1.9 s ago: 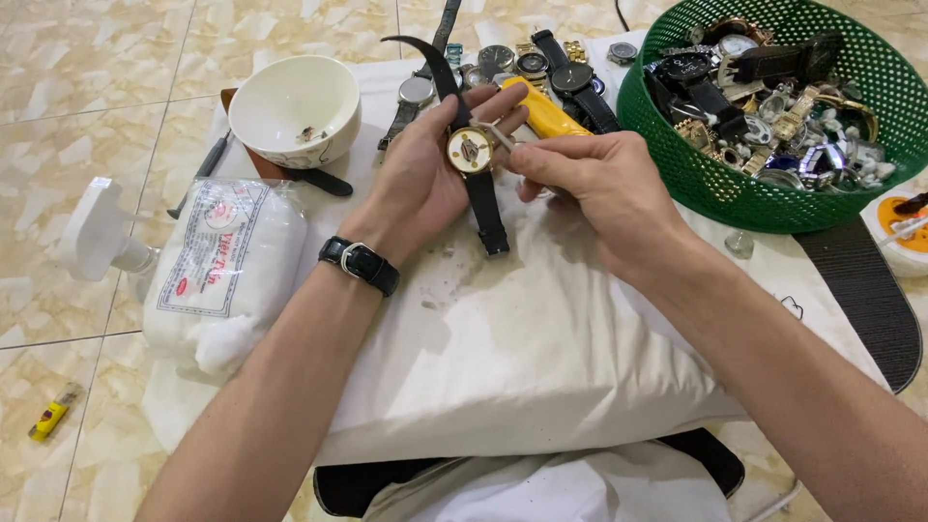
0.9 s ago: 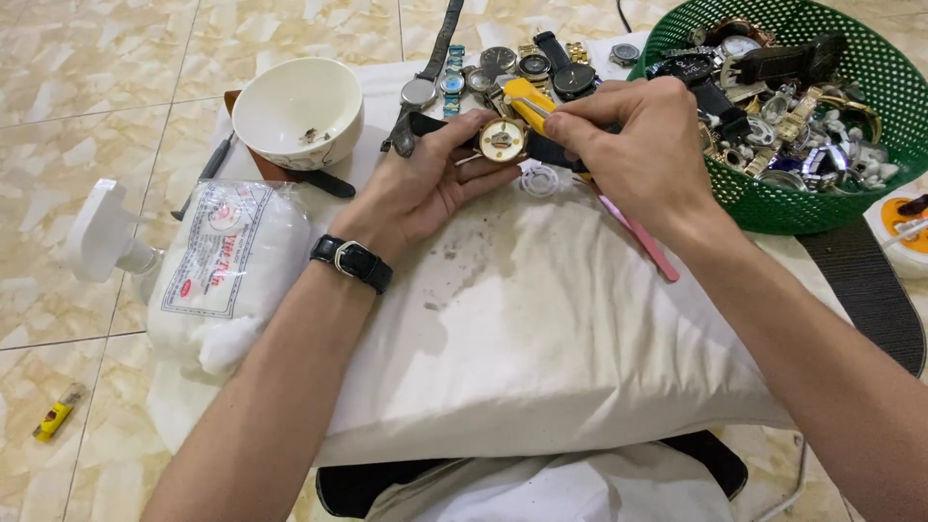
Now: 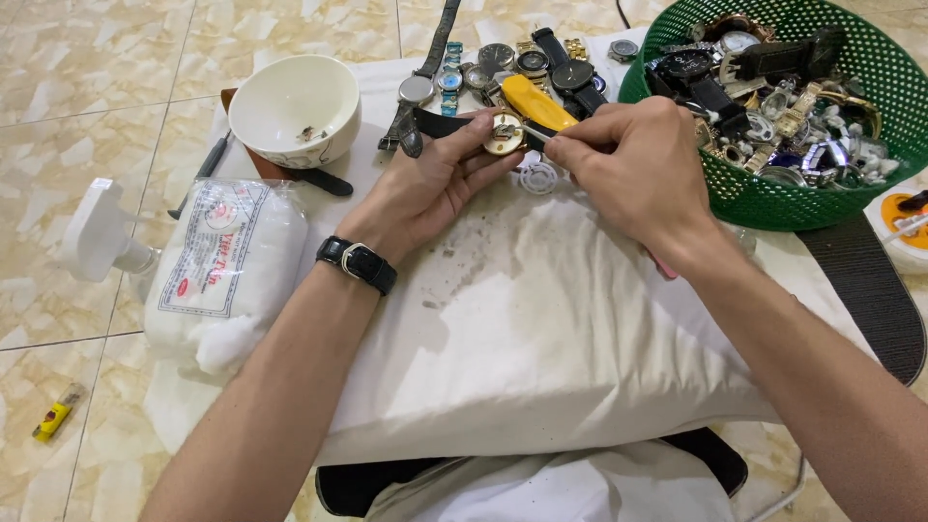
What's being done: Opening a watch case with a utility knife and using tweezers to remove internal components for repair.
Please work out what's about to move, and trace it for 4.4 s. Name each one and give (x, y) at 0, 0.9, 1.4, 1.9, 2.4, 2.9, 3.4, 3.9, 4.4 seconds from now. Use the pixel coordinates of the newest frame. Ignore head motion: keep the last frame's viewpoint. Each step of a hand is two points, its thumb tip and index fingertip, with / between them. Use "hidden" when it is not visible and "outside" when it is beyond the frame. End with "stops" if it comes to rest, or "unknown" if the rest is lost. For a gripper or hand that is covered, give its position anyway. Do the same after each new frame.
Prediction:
metal tweezers: (542, 138) (537, 138) (535, 137) (531, 137) (530, 135) stops
right hand: (552, 142)/(548, 135) (544, 141)/(539, 136) (543, 140)/(540, 135) (540, 140)/(537, 138) (538, 138)/(538, 134) (538, 138)/(533, 135) (537, 136)/(534, 133) (533, 134)/(531, 133) (535, 138)/(527, 140)

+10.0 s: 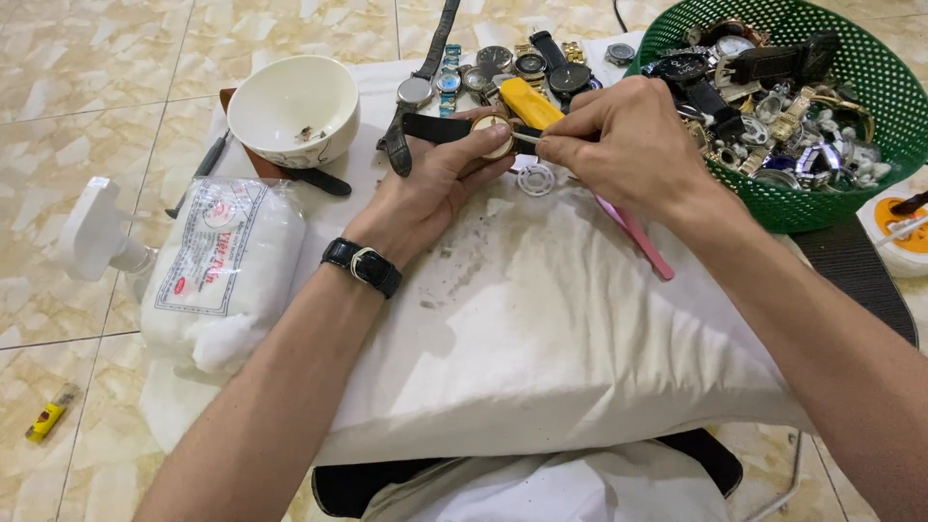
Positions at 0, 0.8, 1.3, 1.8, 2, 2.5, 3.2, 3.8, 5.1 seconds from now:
gold watch with black strap: (493, 136) (486, 133) (483, 134) (490, 134) (490, 134) (489, 134) (483, 170) (478, 210) (479, 208)
metal tweezers: (534, 139) (540, 110) (530, 121) (529, 133) (529, 133) (530, 135) (531, 173) (527, 195) (518, 203)
left hand: (504, 132)/(503, 112) (492, 122)/(496, 114) (491, 128)/(491, 111) (494, 130)/(499, 112) (493, 129)/(500, 113) (494, 128)/(500, 105) (473, 146)/(482, 156) (422, 176)/(438, 138) (491, 225)/(472, 193)
right hand: (540, 141)/(535, 138) (549, 116)/(545, 109) (540, 128)/(536, 123) (541, 136)/(540, 142) (540, 138)/(539, 137) (539, 136)/(533, 137) (543, 176)/(534, 169) (541, 200)/(523, 191) (524, 206)/(517, 203)

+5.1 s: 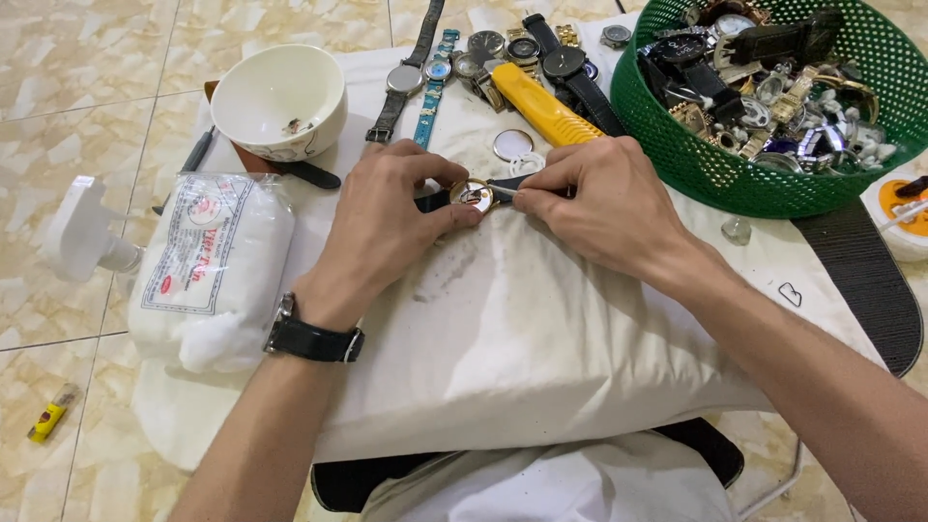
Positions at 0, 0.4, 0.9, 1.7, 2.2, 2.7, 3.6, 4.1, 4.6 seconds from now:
left hand: (483, 214)/(464, 182) (482, 212)/(477, 185) (481, 216)/(475, 186) (484, 215)/(473, 187) (484, 215)/(475, 198) (480, 219)/(478, 194) (479, 209)/(472, 191) (464, 207)/(460, 177) (466, 199)/(460, 176)

